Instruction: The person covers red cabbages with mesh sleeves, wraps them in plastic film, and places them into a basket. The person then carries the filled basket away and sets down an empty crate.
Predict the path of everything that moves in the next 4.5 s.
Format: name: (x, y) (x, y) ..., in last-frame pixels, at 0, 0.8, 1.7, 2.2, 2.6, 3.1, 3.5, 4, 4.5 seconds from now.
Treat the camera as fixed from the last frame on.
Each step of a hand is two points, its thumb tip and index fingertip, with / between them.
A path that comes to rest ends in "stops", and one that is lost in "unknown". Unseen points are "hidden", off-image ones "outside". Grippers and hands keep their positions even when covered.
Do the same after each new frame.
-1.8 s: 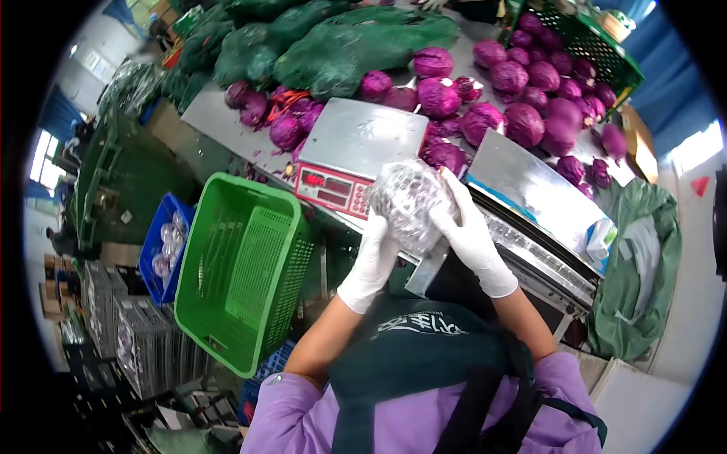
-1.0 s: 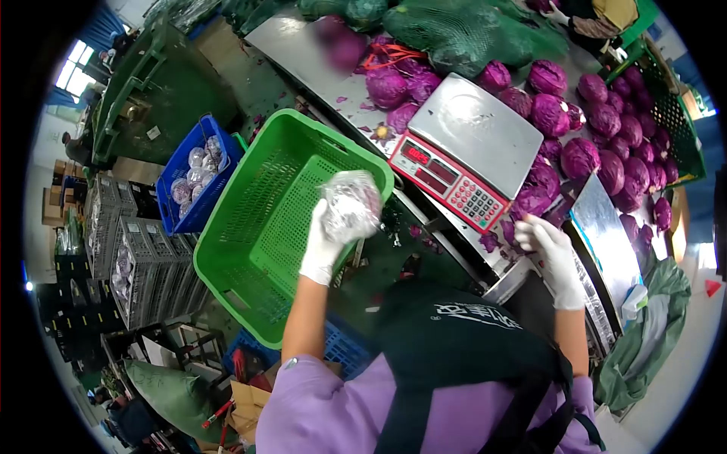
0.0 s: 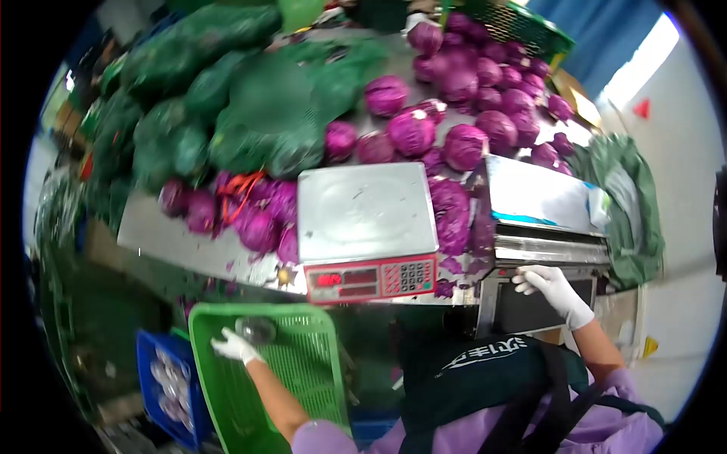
large red cabbage: (411, 132) (418, 128) (418, 123) (529, 146) (584, 197) (574, 197) stops
left hand: (225, 322)/(216, 329) (435, 144)/(421, 101) (433, 118)/(410, 103) (536, 134)/(528, 130) (592, 213)/(600, 176) (581, 190)/(580, 164) (622, 217)/(620, 213) unknown
right hand: (528, 274)/(519, 271) (594, 268)/(588, 263) (610, 265)/(604, 261) (616, 234)/(609, 235) (615, 232)/(616, 233) (625, 250)/(623, 250) (640, 228)/(640, 228) stops

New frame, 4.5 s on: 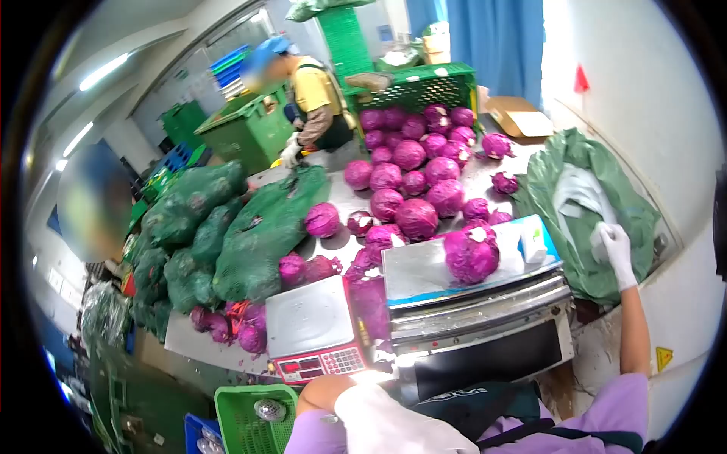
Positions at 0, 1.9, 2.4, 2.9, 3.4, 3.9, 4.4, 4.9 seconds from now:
large red cabbage: (471, 253) (471, 253) (471, 253) (471, 253) (471, 253) (471, 253) (462, 249) (423, 267)
white foam mesh sleeve: hidden (497, 357) (468, 332) (406, 344) (436, 348) (498, 314) (460, 259) (440, 299)
left hand: outside (462, 273)/(472, 256) (385, 309)/(404, 295) (350, 310)/(363, 320) (389, 341)/(407, 338) (456, 338)/(463, 330) (450, 239)/(457, 239) (390, 255)/(421, 251)
right hand: (604, 231)/(606, 228) (484, 282)/(479, 270) (423, 300)/(415, 295) (429, 351)/(416, 327) (457, 333)/(446, 332) (527, 270)/(521, 279) (471, 243)/(469, 225) (467, 277)/(455, 287)

